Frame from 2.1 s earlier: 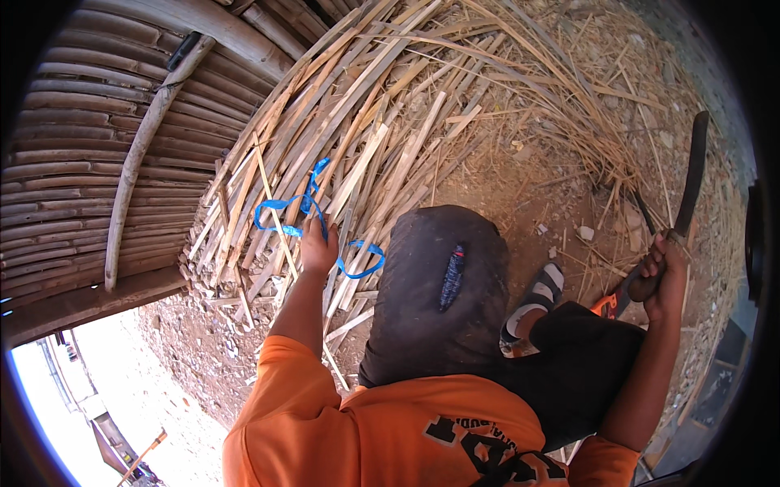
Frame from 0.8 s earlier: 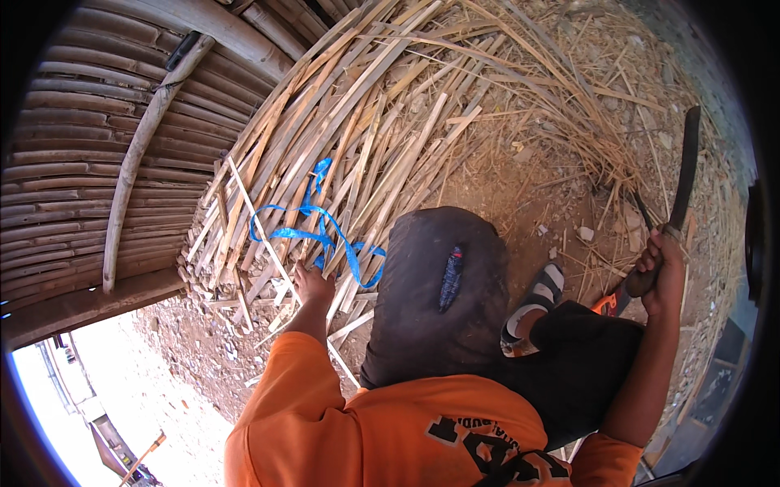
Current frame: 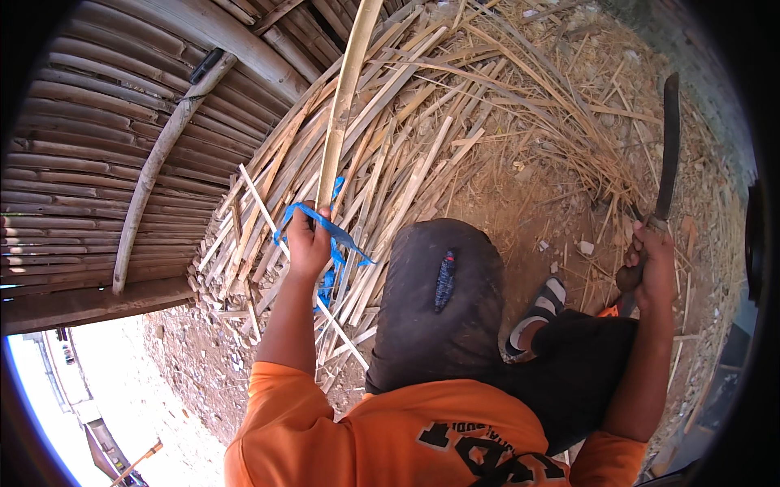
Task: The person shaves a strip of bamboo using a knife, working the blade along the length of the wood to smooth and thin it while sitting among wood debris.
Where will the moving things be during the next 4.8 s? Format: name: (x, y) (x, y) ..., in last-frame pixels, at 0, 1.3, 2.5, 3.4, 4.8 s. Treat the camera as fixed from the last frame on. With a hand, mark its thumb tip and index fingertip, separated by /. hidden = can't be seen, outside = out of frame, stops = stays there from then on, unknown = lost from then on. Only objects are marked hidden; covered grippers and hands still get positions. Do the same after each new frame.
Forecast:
machete with wooden handle: (665, 195) (731, 227) (736, 256) (528, 267) (601, 168)
bamboo strip with dark end: (341, 103) (653, 214) (689, 244) (540, 201) (525, 218)
blue plastic ribbon: (324, 225) (455, 169) (365, 258) stops
left hand: (326, 209)/(321, 212) (465, 219)/(469, 148) (574, 232)/(621, 165) (417, 332)/(388, 338) (399, 327)/(372, 331)
right hand: (638, 222)/(641, 226) (706, 221)/(702, 217) (719, 247)/(715, 243) (572, 298)/(573, 283) (601, 247)/(601, 225)

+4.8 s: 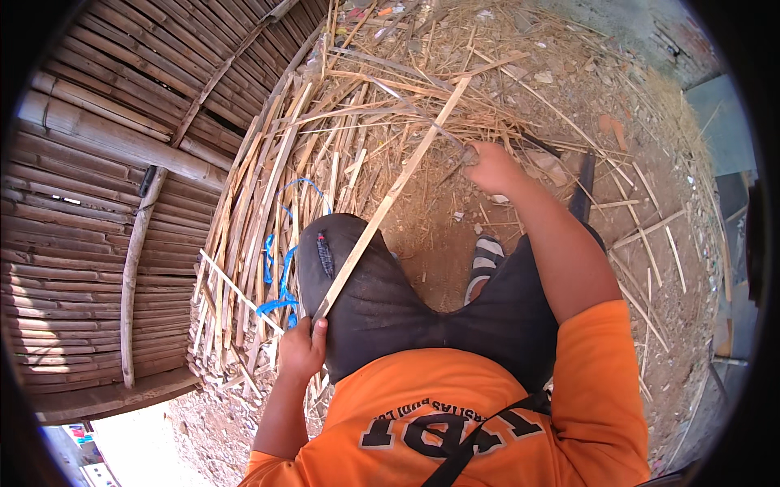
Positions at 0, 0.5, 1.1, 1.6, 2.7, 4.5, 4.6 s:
machete with wooden handle: (429, 121) (434, 129) (385, 198) (361, 252) (380, 209) (397, 199) (388, 221)
bamboo strip with dark end: (392, 195) (396, 194) (394, 205) (378, 192) (370, 178) (375, 194) (370, 196)
right hand: (467, 179)/(462, 164) (474, 174)/(469, 164) (446, 214)/(439, 203) (428, 244)/(419, 233) (438, 217)/(430, 207) (443, 223)/(443, 207) (439, 228)/(439, 212)

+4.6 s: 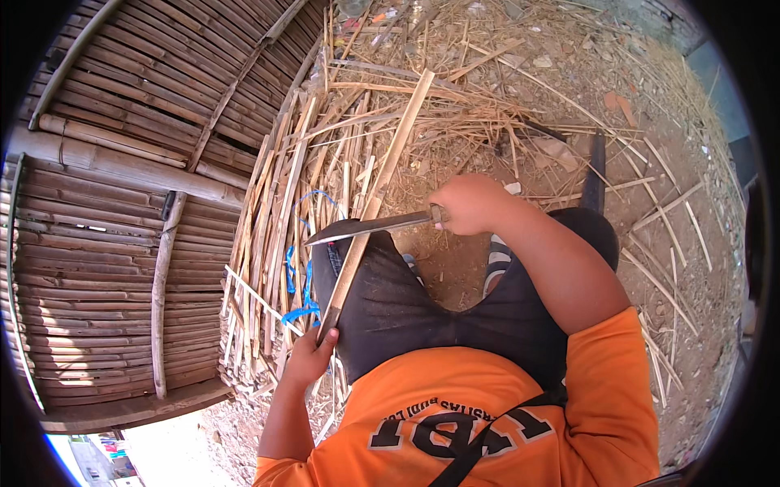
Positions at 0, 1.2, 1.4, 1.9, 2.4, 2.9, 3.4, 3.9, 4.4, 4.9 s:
machete with wooden handle: (392, 222) (384, 193) (396, 189) (405, 163) (405, 172) (415, 150) (398, 167) (388, 200) (374, 229) (375, 238)
bamboo strip with dark end: (377, 198) (384, 200) (393, 203) (403, 207) (403, 204) (401, 194) (391, 193) (401, 214) (386, 209) (393, 214)
right hand: (443, 224)/(442, 208) (446, 208)/(441, 197) (445, 204)/(444, 191) (450, 201)/(455, 186) (449, 205)/(453, 187) (454, 196)/(458, 179) (447, 201)/(450, 188) (442, 213)/(445, 199) (428, 225)/(428, 208) (432, 217)/(428, 202)

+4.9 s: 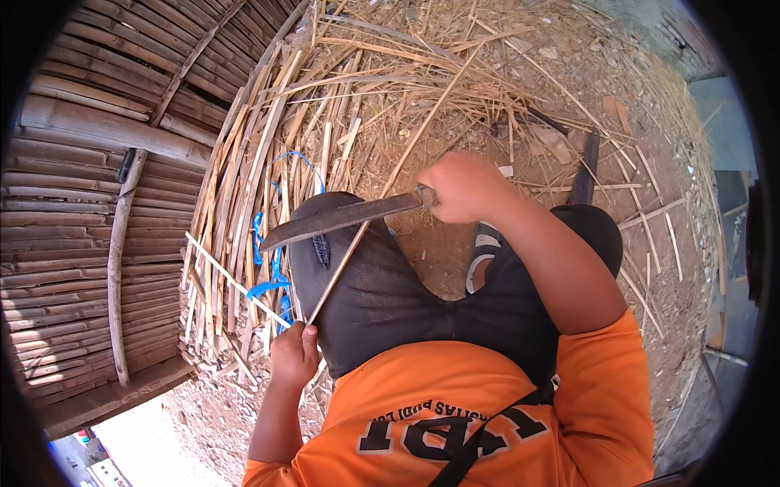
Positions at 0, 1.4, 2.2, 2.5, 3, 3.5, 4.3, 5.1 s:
machete with wooden handle: (372, 209) (391, 150) (371, 193) (402, 109) (390, 144) (377, 168) (395, 114) (427, 77)
bamboo strip with dark end: (390, 184) (370, 164) (387, 180) (375, 159) (390, 157) (414, 148) (383, 130) (360, 140)
left hand: (313, 320)/(308, 339) (311, 316)/(310, 336) (310, 321)/(305, 336) (305, 320)/(304, 335) (309, 321)/(310, 344) (327, 299)/(330, 328) (317, 312)/(325, 342) (300, 331)/(306, 354)
right hand: (440, 193)/(435, 175) (455, 172)/(449, 162) (450, 174)/(442, 156) (460, 156)/(457, 142) (462, 163)/(454, 148) (450, 175)/(445, 165) (454, 154)/(453, 138) (472, 143)/(469, 130)

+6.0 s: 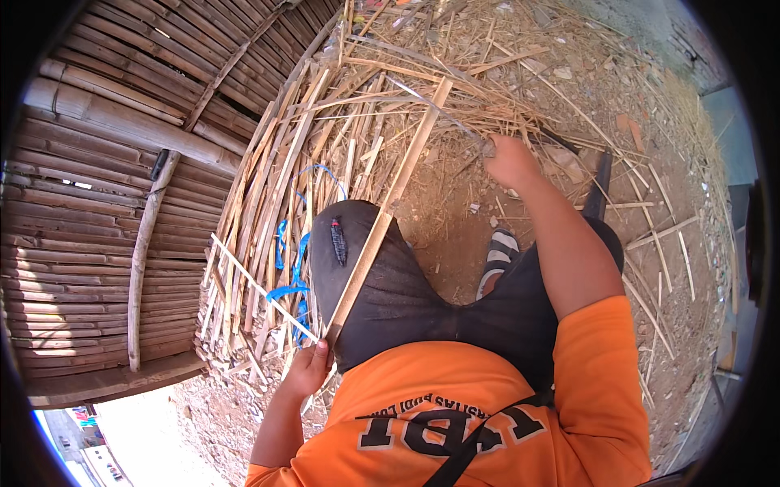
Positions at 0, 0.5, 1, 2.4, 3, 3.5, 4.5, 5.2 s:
machete with wooden handle: (451, 119) (449, 108) (559, 93) (597, 82) (576, 90) (564, 75) outside (570, 26)
bamboo strip with dark end: (390, 207) (389, 208) (372, 208) (307, 171) (307, 171) (307, 171) hidden hidden
wide pale bamboo strip: hidden hidden hidden (288, 177) (284, 170) (266, 173) outside (497, 45)
left hand: (322, 340)/(326, 369) (319, 344)/(323, 373) (304, 353)/(312, 373) (277, 252)/(265, 249) (276, 252)/(270, 250) (255, 253)/(253, 251) (289, 71)/(299, 70) (485, 112)/(488, 114)
right hand: (485, 161)/(485, 148) (487, 154)/(488, 139) (538, 127)/(543, 128) (583, 125)/(589, 130) (567, 129)/(573, 130) (554, 121)/(565, 125) (504, 34)/(512, 45) (536, 54)/(536, 52)

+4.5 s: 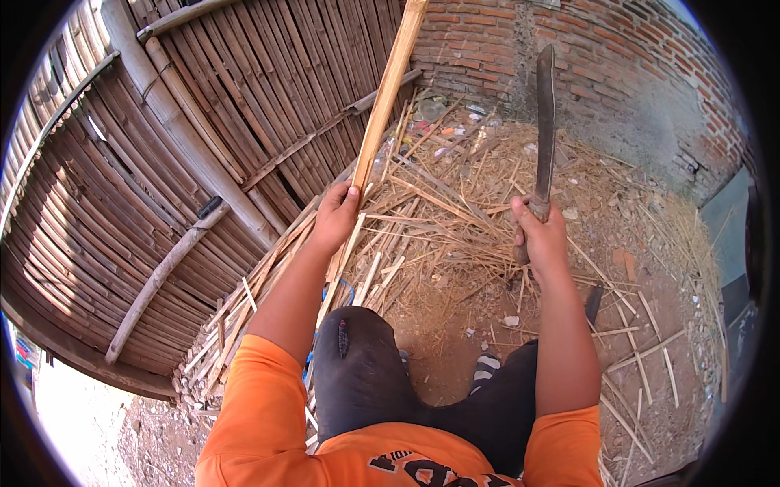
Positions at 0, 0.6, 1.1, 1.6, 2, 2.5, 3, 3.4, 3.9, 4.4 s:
machete with wooden handle: (545, 158) (571, 185) (508, 186) (512, 175) (459, 106) (491, 119) (488, 221) (462, 251) (450, 246) (435, 248)
wide pale bamboo strip: (379, 119) (517, 193) (469, 176) (442, 189) (451, 193) (475, 206) (433, 208) (368, 217) (359, 210) (363, 210)
left hand: (356, 187)/(363, 188) (493, 253)/(496, 254) (491, 191)/(486, 173) (439, 207)/(437, 199) (435, 221)/(433, 210) (450, 230)/(450, 217) (428, 209)/(429, 205) (346, 171)/(369, 183) (364, 167)/(366, 197) (375, 174)/(371, 201)
right hand: (515, 199)/(520, 206) (539, 211)/(541, 208) (484, 232)/(492, 230) (504, 230)/(523, 207) (469, 179)/(508, 125) (446, 147)/(476, 142) (453, 184)/(478, 178) (460, 279)/(477, 279) (437, 288)/(449, 281) (429, 301)/(436, 291)

